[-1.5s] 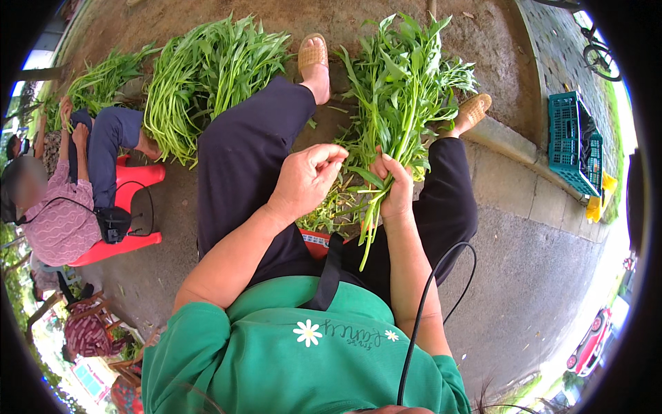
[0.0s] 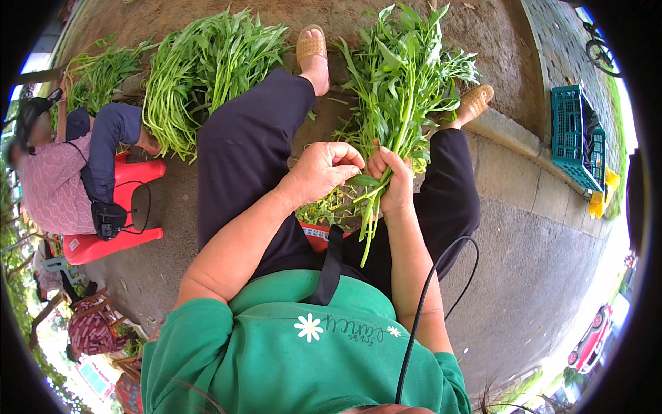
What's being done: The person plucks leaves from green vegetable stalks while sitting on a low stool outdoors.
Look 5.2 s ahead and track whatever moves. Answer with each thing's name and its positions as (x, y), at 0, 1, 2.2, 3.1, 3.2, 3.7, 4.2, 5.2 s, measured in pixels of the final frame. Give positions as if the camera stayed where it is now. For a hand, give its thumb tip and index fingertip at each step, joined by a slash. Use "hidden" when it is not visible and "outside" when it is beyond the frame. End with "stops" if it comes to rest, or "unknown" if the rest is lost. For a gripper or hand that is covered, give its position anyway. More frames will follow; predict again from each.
left hand: (357, 171)/(361, 167) (342, 163)/(342, 160) (353, 180)/(357, 179) (351, 184)/(353, 177) (349, 182)/(352, 177) (344, 179)/(346, 176) (344, 180)/(347, 178) (349, 184)/(350, 178)

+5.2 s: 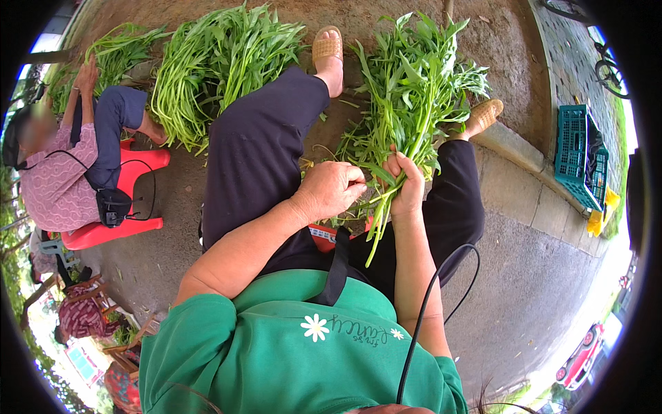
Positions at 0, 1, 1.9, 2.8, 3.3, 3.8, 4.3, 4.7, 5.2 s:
left hand: (360, 188)/(361, 182) (364, 191)/(367, 187) (371, 204)/(370, 198) (362, 190)/(362, 188) (347, 187)/(346, 186) (335, 192)/(334, 189) (362, 170)/(365, 153) (368, 167)/(372, 161) (353, 157)/(356, 156)
right hand: (400, 154)/(393, 147) (398, 153)/(391, 148) (401, 153)/(392, 147) (402, 153)/(394, 148) (404, 153)/(393, 146) (424, 156)/(413, 145) stops

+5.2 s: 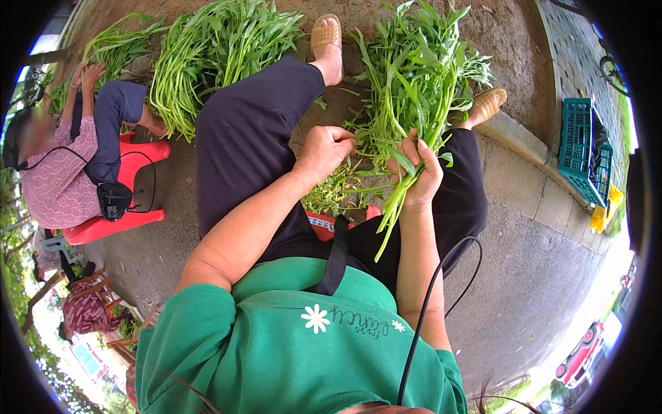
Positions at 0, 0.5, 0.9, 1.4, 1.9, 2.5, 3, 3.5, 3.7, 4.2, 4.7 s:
left hand: (352, 144)/(355, 144) (332, 126)/(337, 126) (330, 120)/(340, 119) (347, 133)/(347, 136) (339, 173)/(339, 170) (368, 156)/(368, 140) (366, 148)/(373, 143) (365, 146)/(369, 146) (364, 144)/(367, 144) (353, 133)/(355, 131) (340, 130)/(346, 128)

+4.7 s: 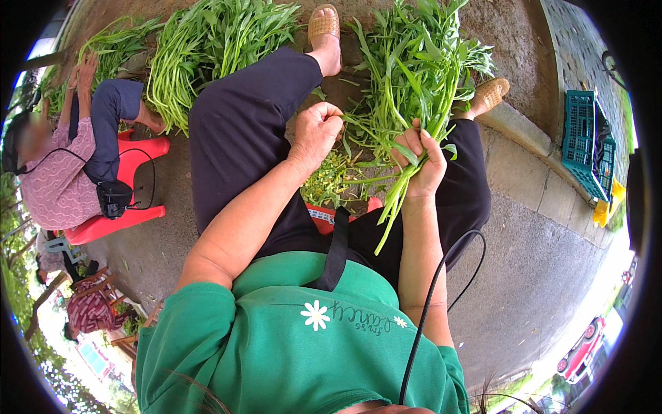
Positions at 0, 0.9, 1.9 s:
left hand: (338, 121)/(344, 119) (343, 150)/(348, 146) (365, 134)/(371, 131)

